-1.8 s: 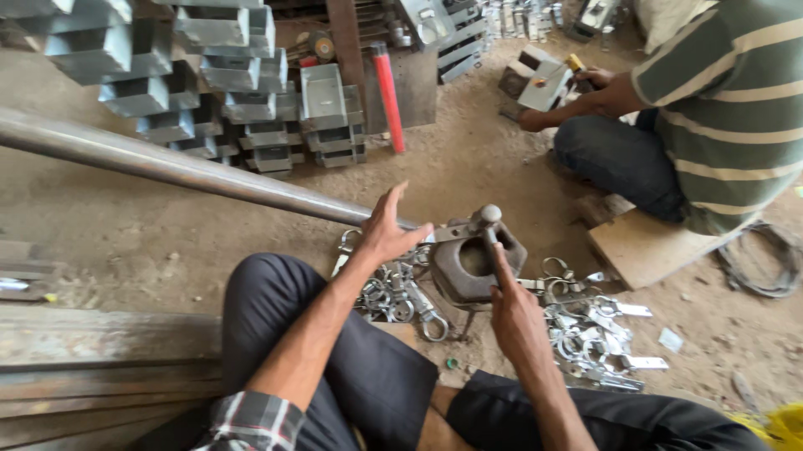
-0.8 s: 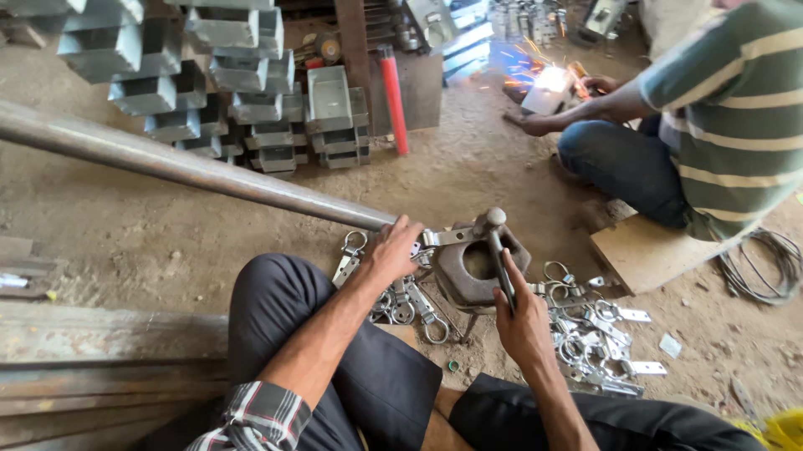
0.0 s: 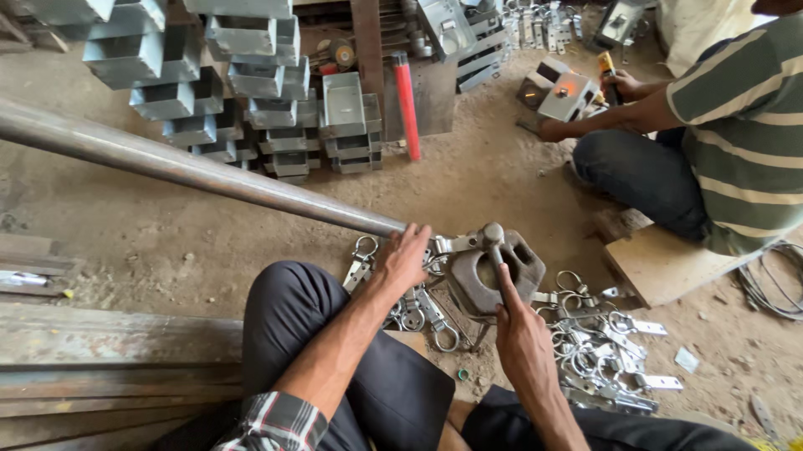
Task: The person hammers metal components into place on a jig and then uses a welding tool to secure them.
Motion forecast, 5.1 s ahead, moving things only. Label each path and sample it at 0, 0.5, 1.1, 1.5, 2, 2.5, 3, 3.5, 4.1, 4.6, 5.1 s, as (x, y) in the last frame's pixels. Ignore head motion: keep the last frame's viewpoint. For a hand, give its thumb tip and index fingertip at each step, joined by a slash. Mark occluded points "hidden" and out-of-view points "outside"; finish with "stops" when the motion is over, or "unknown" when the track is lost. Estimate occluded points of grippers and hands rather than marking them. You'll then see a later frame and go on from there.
ball-peen hammer: (497, 259) (524, 248) (511, 253) (558, 231) (504, 253) (502, 251) (529, 241) (499, 255) (507, 243) (495, 251) (487, 266)
right hand: (501, 306)/(509, 259) (525, 291)/(536, 254) (511, 296)/(520, 256) (547, 281)/(565, 241) (511, 297)/(518, 255) (509, 298)/(511, 256) (533, 289)/(543, 248) (503, 301)/(506, 255) (504, 293)/(502, 248) (504, 296)/(507, 253) (493, 311)/(493, 266)

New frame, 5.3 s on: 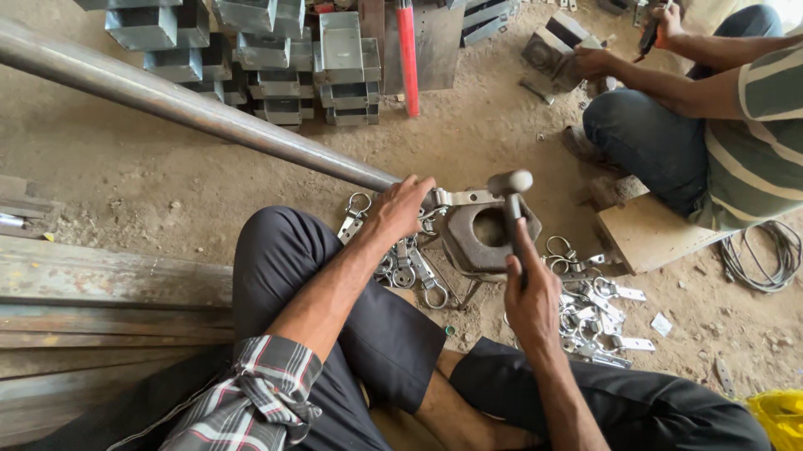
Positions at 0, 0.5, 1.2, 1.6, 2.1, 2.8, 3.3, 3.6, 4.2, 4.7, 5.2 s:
ball-peen hammer: (513, 213) (500, 216) (512, 216) (543, 212) (538, 219) (539, 221) (534, 209) (534, 194) (499, 216) (539, 196) (511, 216)
metal hasp strap with ring: (463, 198) (459, 198) (460, 198) (467, 200) (466, 205) (470, 199) (444, 195) (439, 203) (434, 201) (475, 200) (463, 204)
left hand: (416, 224)/(429, 185) (407, 220)/(427, 182) (414, 212)/(432, 182) (413, 210)/(429, 186) (414, 207)/(420, 201) (429, 217)/(423, 186) (410, 221)/(413, 179) (405, 227)/(409, 184) (404, 228)/(411, 185) (423, 224)/(430, 184) (423, 229)/(428, 186)
right hand: (515, 258)/(526, 217) (504, 260)/(510, 217) (516, 259)/(528, 216) (534, 254)/(552, 218) (533, 258)/(551, 222) (532, 258)/(552, 224) (525, 255)/(542, 218) (530, 255)/(550, 212) (500, 270)/(509, 224) (528, 252)/(547, 208) (517, 261)/(526, 214)

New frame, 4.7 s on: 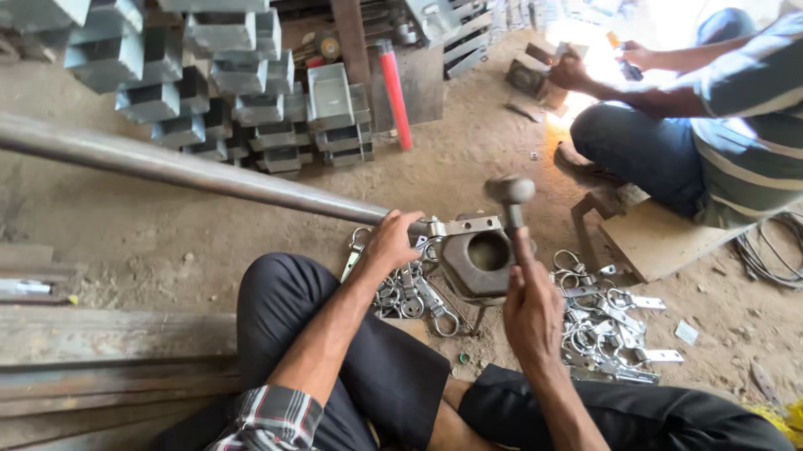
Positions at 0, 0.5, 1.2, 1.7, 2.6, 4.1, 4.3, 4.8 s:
ball-peen hammer: (514, 219) (493, 240) (490, 233) (503, 216) (461, 242) (468, 249) (478, 249) (474, 247)
metal hasp strap with ring: (462, 227) (451, 231) (454, 226) (465, 231) (449, 240) (446, 231) stops
right hand: (512, 273)/(523, 230) (505, 282)/(507, 236) (493, 282)/(494, 234) (498, 273)/(507, 227) (482, 285)/(469, 234) (477, 296)/(475, 252) (485, 292)/(488, 251) (482, 291)/(483, 248)

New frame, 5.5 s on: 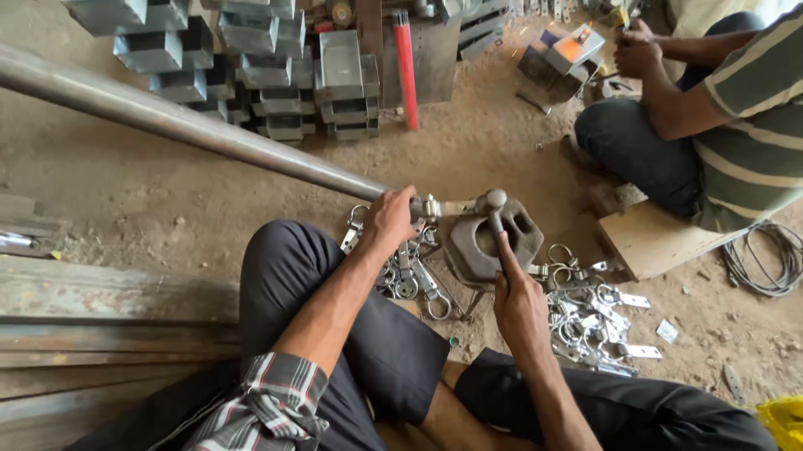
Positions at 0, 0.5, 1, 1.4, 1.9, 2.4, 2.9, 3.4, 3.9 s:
ball-peen hammer: (498, 225) (523, 224) (525, 213) (502, 228) (517, 217) (506, 220) (550, 204) (501, 223) (500, 227)
left hand: (414, 229)/(412, 193) (406, 215)/(415, 201) (404, 212)/(409, 211) (406, 212)/(408, 200) (417, 240)/(419, 190) (415, 238)/(422, 191) (420, 231)/(424, 186) stops
right hand: (498, 274)/(505, 229) (516, 265)/(535, 227) (512, 263)/(527, 221) (505, 273)/(515, 231) (514, 261)/(528, 220) (504, 266)/(514, 221) (533, 255)/(554, 215) (504, 271)/(512, 228) (502, 275)/(507, 232)

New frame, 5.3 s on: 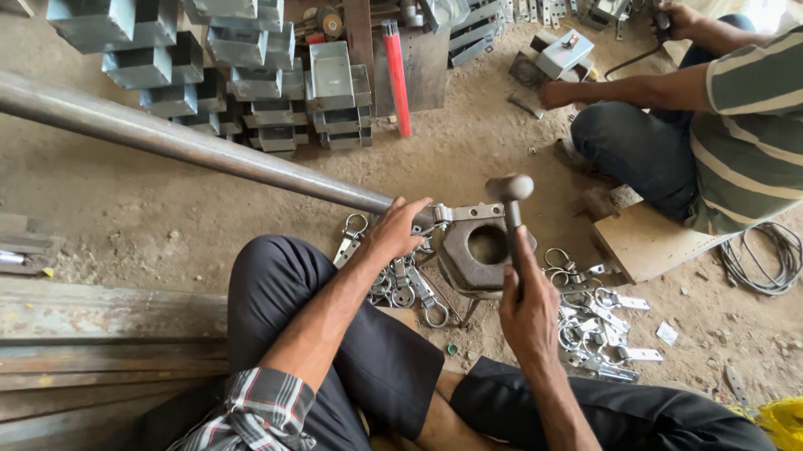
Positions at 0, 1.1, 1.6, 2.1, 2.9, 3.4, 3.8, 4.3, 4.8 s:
ball-peen hammer: (513, 219) (491, 223) (525, 204) (486, 220) (495, 235) (503, 225) (492, 233) (534, 223) (531, 226)
metal hasp strap with ring: (467, 213) (467, 215) (474, 213) (464, 212) (458, 212) (456, 220) (451, 222) (461, 218) (459, 220)
left hand: (425, 242)/(428, 196) (438, 237)/(443, 196) (434, 240)/(438, 196) (431, 238)/(436, 195) (424, 234)/(425, 192) (412, 221)/(406, 224) (419, 231)/(414, 221) (435, 237)/(420, 229) (441, 225)/(422, 219)
right hand: (511, 270)/(526, 227) (506, 262)/(503, 222) (520, 258)/(535, 216) (494, 269)/(496, 225) (499, 280)/(505, 236) (502, 268)/(516, 226) (496, 278)/(503, 235) (525, 269)/(545, 233) (524, 269)/(546, 232)

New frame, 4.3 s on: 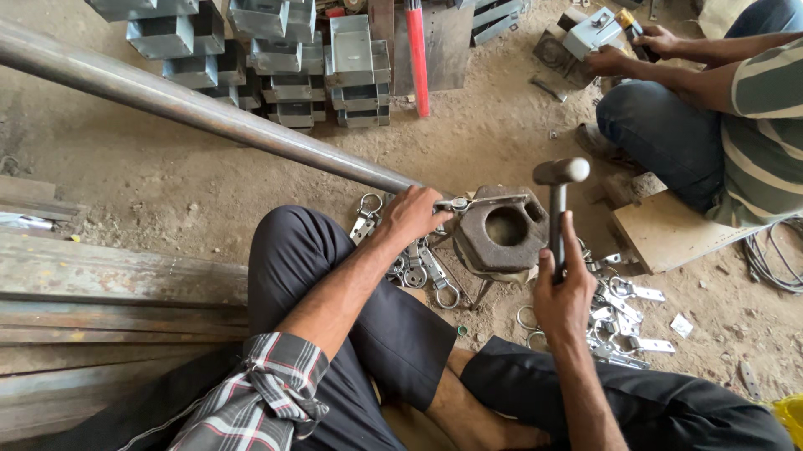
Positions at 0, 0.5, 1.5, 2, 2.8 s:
ball-peen hammer: (558, 207) (555, 210) (510, 213) (515, 207) (519, 209)
left hand: (454, 219)/(438, 210) (461, 207)/(440, 201) (442, 231)/(439, 186) (441, 232)/(438, 190) (451, 200)/(448, 155)
right hand: (546, 253)/(570, 217) (545, 253)/(571, 216) (515, 262)/(522, 216) (516, 258)/(525, 211) (518, 259)/(528, 211)

